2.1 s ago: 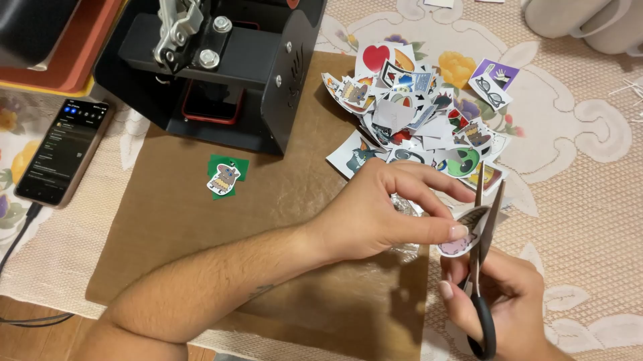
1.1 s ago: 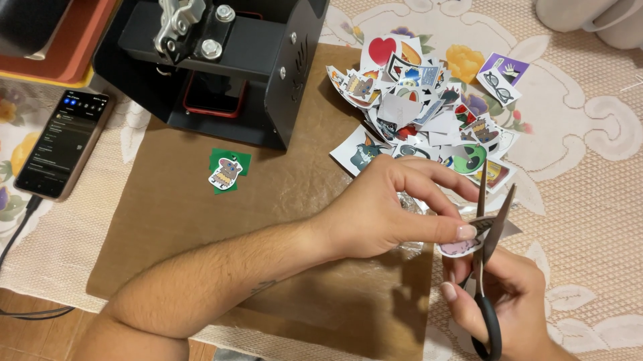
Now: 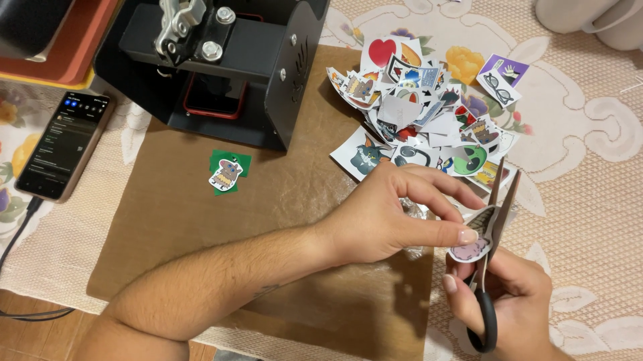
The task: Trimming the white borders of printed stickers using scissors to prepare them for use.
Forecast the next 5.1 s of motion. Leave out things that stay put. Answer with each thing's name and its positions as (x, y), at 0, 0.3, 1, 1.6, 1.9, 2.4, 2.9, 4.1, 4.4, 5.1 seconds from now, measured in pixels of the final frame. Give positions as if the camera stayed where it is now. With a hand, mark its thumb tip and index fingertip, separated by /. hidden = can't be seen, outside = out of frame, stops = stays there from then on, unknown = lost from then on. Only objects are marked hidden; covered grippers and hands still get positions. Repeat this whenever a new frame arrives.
black-handled scissors: (485, 259) (486, 257) (484, 256) (486, 256) (486, 252) (485, 250) (482, 250) (519, 250) (478, 256) (482, 253)
pink ice cream cone sticker: (473, 238) (475, 237) (469, 254) (467, 257) (464, 254) (458, 238) (463, 228) (456, 199) (453, 203) (454, 212)
left hand: (470, 238)/(466, 235) (470, 236)/(465, 234) (473, 243)/(472, 236) (473, 247)/(474, 240) (472, 242)/(471, 239) (465, 227)/(465, 225) (464, 215)/(460, 215) (469, 209)/(460, 213) (469, 213)/(442, 218) (467, 220)/(438, 229)
right hand: (446, 276)/(464, 289) (446, 274)/(463, 285) (450, 274)/(454, 273) (453, 277)/(452, 256) (454, 275)/(454, 262) (446, 270)/(463, 281) (444, 272)/(457, 280) (465, 273)/(483, 274) (432, 281)/(442, 248) (435, 275)/(452, 271)

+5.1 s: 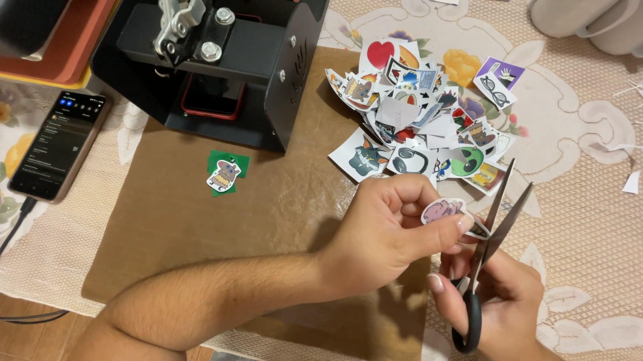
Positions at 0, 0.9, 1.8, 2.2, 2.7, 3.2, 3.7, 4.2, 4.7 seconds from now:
black-handled scissors: (479, 257) (538, 266) (499, 235) (454, 266) (464, 259) (470, 284) (448, 240) (432, 259) (413, 248)
pink ice cream cone sticker: (453, 218) (465, 217) (224, 181) stops
left hand: (466, 225)/(437, 234) (474, 225)/(462, 220) (231, 174)/(218, 176) (362, 257)/(373, 209) (463, 247)/(460, 234) (449, 261)/(453, 247) (446, 213)/(440, 201) (472, 233)/(440, 234) (477, 299)/(456, 285)
right hand: (433, 278)/(450, 275) (475, 266)/(504, 277) (446, 247)/(470, 255) (419, 306)/(441, 301) (449, 312)/(455, 294) (446, 332)/(434, 270) (453, 241)/(467, 225) (433, 272)/(433, 239) (446, 282)/(445, 280)

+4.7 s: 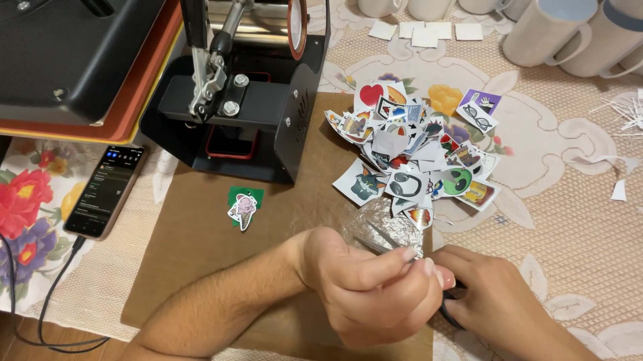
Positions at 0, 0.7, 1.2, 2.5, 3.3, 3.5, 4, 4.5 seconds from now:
black-handled scissors: (417, 263) (481, 261) (510, 278) (525, 220) (516, 223) (512, 223) (513, 224) (504, 208)
left hand: (447, 285)/(434, 279) (447, 270)/(425, 281) (439, 295)/(436, 292) (191, 227)/(180, 235) (90, 212)/(20, 194) (125, 218)/(67, 207) (214, 226)/(194, 205) (362, 241)/(349, 258)
right hand: (451, 293)/(449, 291) (450, 275)/(459, 253) (454, 290)/(482, 291) (487, 217)/(503, 217) (482, 215)/(493, 215) (481, 215)/(490, 213) (478, 217)/(491, 218) (469, 217)/(476, 209)

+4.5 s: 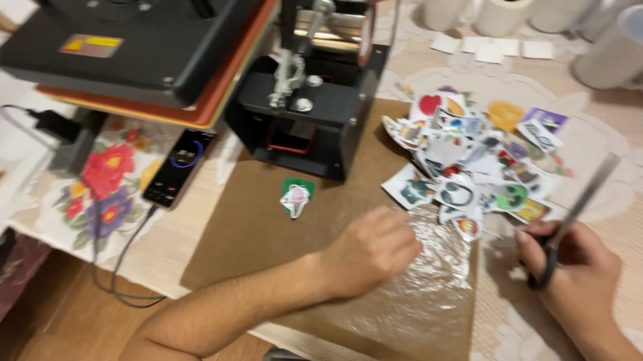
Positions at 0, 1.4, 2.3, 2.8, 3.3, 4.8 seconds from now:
black-handled scissors: (563, 231) (548, 242) (556, 250) (589, 262) (537, 278) (538, 278)
black headphones sticker: (456, 194) (489, 224) (488, 267) (494, 236) (524, 238) (520, 235)
left hand: (416, 239)/(400, 254) (496, 241)/(485, 240) (500, 272)/(480, 274) (512, 242)/(497, 248) (542, 243)/(520, 261) (538, 246)/(540, 240)
right hand: (522, 235)/(531, 228) (508, 255)/(527, 258) (507, 263)/(530, 263) (532, 268)/(555, 271) (494, 292)/(516, 299) (498, 291)/(516, 303)

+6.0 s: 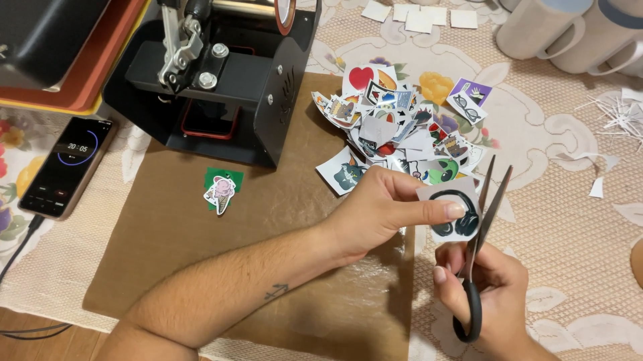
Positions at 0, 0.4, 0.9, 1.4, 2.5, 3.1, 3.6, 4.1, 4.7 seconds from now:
black-handled scissors: (473, 249) (468, 256) (463, 257) (474, 248) stops
black headphones sticker: (450, 211) (446, 223) (440, 220) (453, 212) (446, 218) (441, 217) (448, 212) (445, 227) (445, 222)
left hand: (457, 212)/(441, 223) (457, 225)/(460, 217) (448, 225)/(443, 220) (456, 208)/(456, 215) (458, 214)/(442, 231) (453, 218)/(455, 211) (454, 211)/(460, 215) (458, 223)/(450, 246) (463, 223)/(450, 250)

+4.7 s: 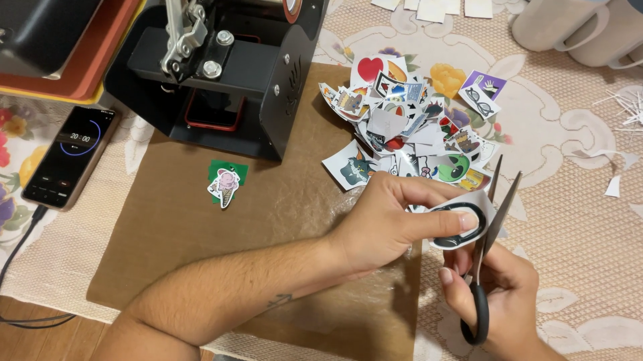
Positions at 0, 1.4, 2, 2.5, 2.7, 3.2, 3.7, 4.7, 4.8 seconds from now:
black headphones sticker: (459, 223) (463, 208) (458, 221) (461, 220) (461, 218) (460, 214) (459, 211) (457, 218) (456, 218)
left hand: (480, 225)/(465, 253) (471, 220)/(474, 218) (472, 225)/(457, 245) (471, 224)/(458, 237) (472, 224)/(461, 236) (469, 227)/(473, 211) (470, 217)/(479, 201) (469, 225)/(472, 212) (469, 225)/(472, 207)

